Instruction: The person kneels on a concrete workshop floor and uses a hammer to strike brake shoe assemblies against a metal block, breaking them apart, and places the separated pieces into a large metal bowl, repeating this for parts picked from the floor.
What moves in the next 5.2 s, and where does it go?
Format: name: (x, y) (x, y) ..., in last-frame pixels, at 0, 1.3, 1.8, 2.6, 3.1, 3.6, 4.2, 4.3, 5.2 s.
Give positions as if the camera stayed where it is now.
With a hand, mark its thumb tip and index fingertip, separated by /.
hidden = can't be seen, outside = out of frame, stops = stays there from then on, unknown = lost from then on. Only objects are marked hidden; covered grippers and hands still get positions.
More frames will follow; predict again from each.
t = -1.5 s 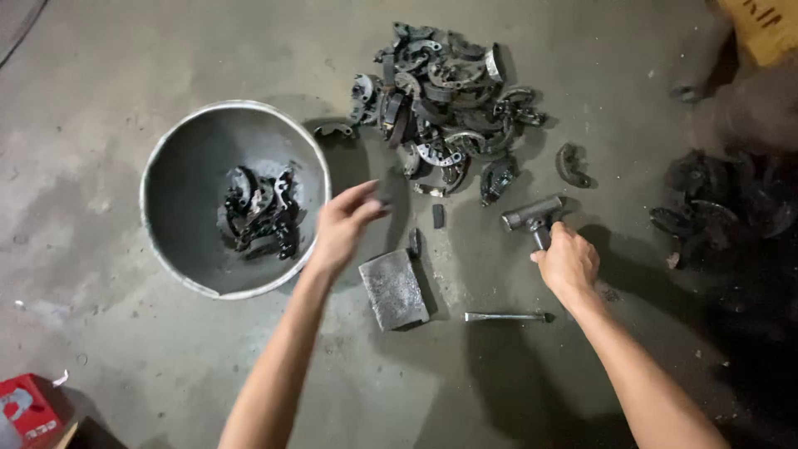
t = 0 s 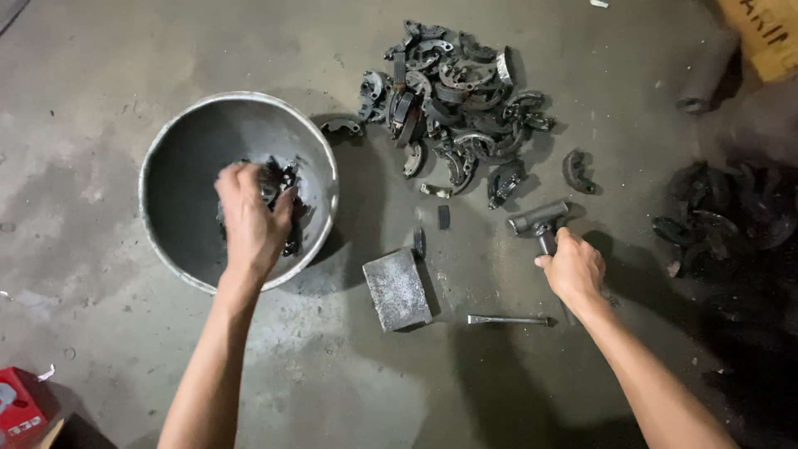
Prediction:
metal T-shaped hammer: (546, 236) (546, 232) (548, 233) (551, 238) (446, 297) (410, 287) (426, 298) (415, 298) (445, 307)
dark curved brake shoe: hidden hidden (390, 99) (374, 322) (382, 315) (378, 314) (373, 314) (381, 319) (369, 315)
left hand: (293, 193)/(266, 167) (321, 179)/(294, 163) (397, 124)/(390, 128) (381, 306)/(387, 288) (395, 298)/(388, 284) (397, 299)/(387, 296) (395, 298)/(384, 298) (395, 305)/(384, 303) (403, 320)/(393, 310)
right hand: (542, 261)/(557, 248) (543, 261)/(558, 247) (544, 261)/(561, 246) (550, 258)/(552, 259) (444, 320)/(447, 284) (412, 308)/(411, 277) (425, 317)/(425, 286) (418, 320)/(413, 285) (445, 329)/(448, 297)

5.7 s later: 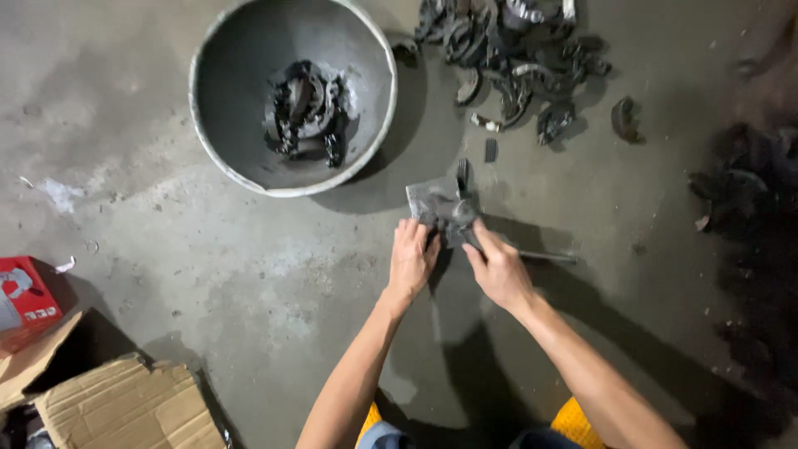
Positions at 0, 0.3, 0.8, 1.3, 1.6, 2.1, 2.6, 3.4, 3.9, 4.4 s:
metal T-shaped hammer: (468, 228) (504, 225) (464, 223) (528, 225) (516, 148) (581, 204) (578, 199) (589, 205) (589, 229) (605, 221)
steel chisel: (542, 256) (542, 256) (542, 256) (542, 256) (542, 256) (542, 256) (542, 256) (508, 168) (521, 176) (528, 184)
dark curved brake shoe: (438, 215) (439, 214) (438, 228) (451, 219) (484, 213) (517, 181) (537, 174) stops
left hand: (441, 238)/(432, 238) (441, 239)/(435, 237) (440, 240)/(432, 241) (421, 227)/(427, 232) (418, 223)/(427, 237) (465, 179)/(464, 179) (517, 232)/(517, 231) (508, 186)/(503, 183) (505, 192)/(509, 192) (511, 196)/(516, 194)
right hand: (466, 247)/(473, 221) (478, 227)/(484, 230) (459, 236)/(467, 215) (528, 241)/(534, 215) (507, 170)/(524, 145) (579, 225)/(588, 204) (573, 219)/(584, 198) (574, 219)/(574, 220) (573, 244)/(575, 246) (602, 240)/(608, 206)

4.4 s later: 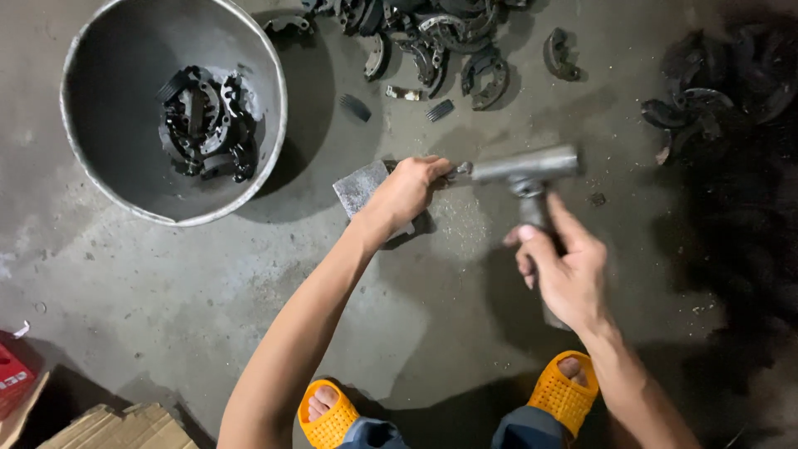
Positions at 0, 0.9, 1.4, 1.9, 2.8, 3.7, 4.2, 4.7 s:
metal T-shaped hammer: (534, 206) (549, 197) (516, 198) (501, 217) (507, 209) (505, 208) (491, 190) (508, 172)
steel chisel: (449, 173) (436, 183) (364, 141) (414, 158) (424, 160) (432, 172) (430, 177) (423, 177)
left hand: (441, 184)/(446, 182) (426, 194)/(441, 190) (380, 145)/(379, 139) (404, 185)/(406, 173) (422, 174)/(428, 169) (426, 180)/(433, 179) (419, 188)/(428, 185) (415, 190)/(425, 185)
right hand: (531, 229)/(536, 187) (523, 216)/(530, 194) (510, 220)/(517, 184) (499, 241)/(504, 208) (503, 237)/(513, 197) (496, 233)/(507, 193) (485, 212)/(490, 173) (505, 198)/(508, 156)

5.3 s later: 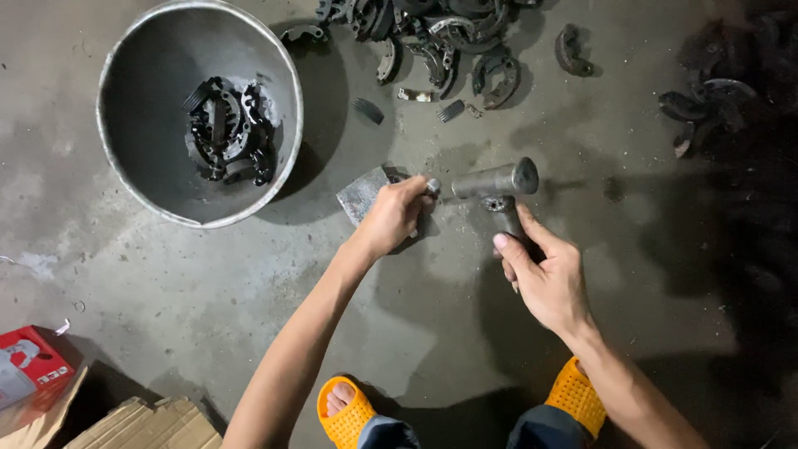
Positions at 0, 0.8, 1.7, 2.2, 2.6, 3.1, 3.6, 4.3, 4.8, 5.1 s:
metal T-shaped hammer: (506, 217) (518, 239) (530, 209) (541, 194) (541, 194) (541, 194) (541, 194) (541, 194) (542, 192) (533, 202)
steel chisel: (426, 190) (440, 201) (359, 156) (331, 170) (326, 189) (329, 195) (335, 197) (378, 177) (442, 168) (447, 169)
dark curved brake shoe: (417, 189) (417, 189) (417, 189) (358, 145) (390, 180) (414, 188) (418, 195) (419, 205) stops
left hand: (427, 197)/(430, 201) (432, 229)/(436, 212) (362, 169)/(365, 157) (341, 186)/(341, 176) (334, 202)/(336, 197) (336, 209)/(342, 203) (343, 210)/(347, 205) (396, 184)/(396, 174) (442, 181)/(446, 179) (448, 184)/(447, 179)
right hand: (501, 237)/(508, 201) (503, 255)/(504, 242) (525, 231)/(536, 198) (387, 151)/(376, 135) (427, 185)/(434, 183) (431, 198)/(427, 169) (449, 177)/(441, 165) (504, 182)/(506, 166) (539, 210)/(549, 189) (519, 217)/(517, 205)

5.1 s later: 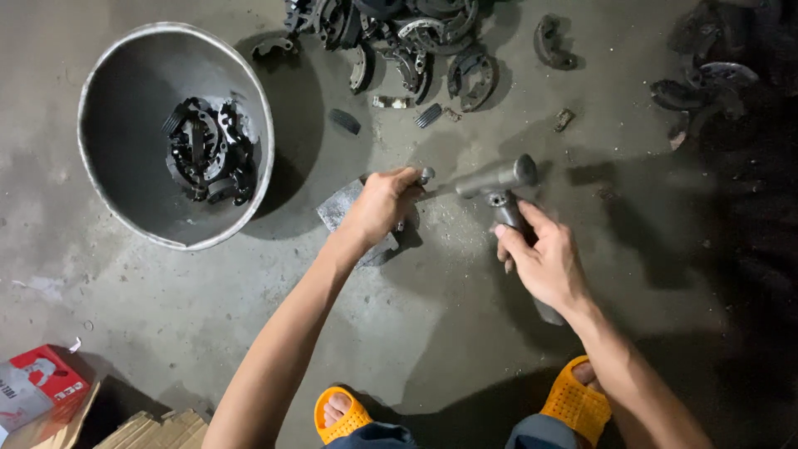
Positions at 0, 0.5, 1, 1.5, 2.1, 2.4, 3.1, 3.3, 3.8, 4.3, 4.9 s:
metal T-shaped hammer: (509, 212) (475, 180) (524, 162) (531, 164) (531, 163) (533, 165) (528, 167) (531, 168) (540, 155) (375, 244) (362, 235)
steel chisel: (421, 178) (418, 185) (370, 178) (457, 228) stops
dark curved brake shoe: (400, 214) (400, 214) (400, 214) (402, 225) (379, 236) (252, 220) (201, 194) stops
curved brake shoe with gray side: (362, 70) (362, 70) (362, 70) (362, 70) (362, 70) (362, 70) (363, 75) (359, 102) (347, 233) stops
left hand: (423, 195)/(422, 190) (408, 203)/(413, 198) (396, 188)/(387, 185) (389, 215)/(391, 211) (373, 252)/(362, 232) (241, 235)/(225, 219) (372, 101)/(353, 82) (363, 103)/(355, 101) (337, 226)/(337, 220) (364, 256)/(349, 253) (365, 253)/(352, 257)
right hand: (496, 228)/(494, 215) (469, 204)/(480, 165) (524, 181)/(529, 147) (529, 184)/(533, 153) (529, 185)/(542, 160) (530, 186)/(546, 169) (526, 182)/(540, 166) (527, 181)/(542, 165) (539, 174)/(556, 159) (380, 273)/(388, 255) (358, 257)/(369, 239)

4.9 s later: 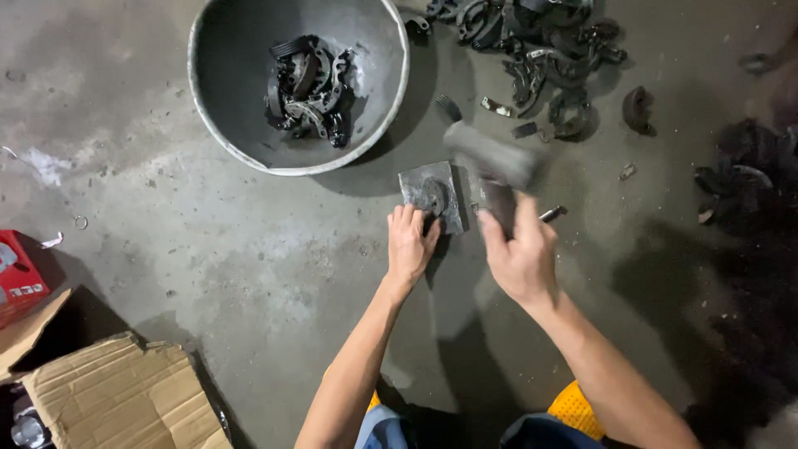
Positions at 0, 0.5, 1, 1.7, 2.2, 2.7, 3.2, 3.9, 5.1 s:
metal T-shaped hammer: (496, 191) (522, 185) (502, 191) (452, 195) (486, 191) (489, 209) (590, 174) (590, 173) (602, 182)
steel chisel: (547, 216) (547, 216) (547, 216) (547, 216) (547, 216) (547, 216) (547, 216) (526, 210) (453, 139)
curved brake shoe with gray side: (434, 200) (434, 200) (428, 210) (430, 203) (440, 203) (437, 209) (466, 188) (461, 187) (462, 195)
left hand: (441, 222)/(428, 222) (441, 224)/(428, 224) (421, 205)/(425, 220) (427, 209)/(418, 206) (429, 211)/(420, 206) (422, 214)/(420, 203) (458, 174)/(458, 177) (500, 232)/(494, 234) (452, 157)/(442, 134)
right hand: (477, 212)/(493, 199) (488, 198)/(508, 197) (489, 221)/(498, 226) (463, 225)/(474, 211) (483, 226)/(497, 218) (489, 234)/(499, 240) (592, 201)/(613, 179) (587, 184)/(593, 180) (468, 192)/(466, 186)

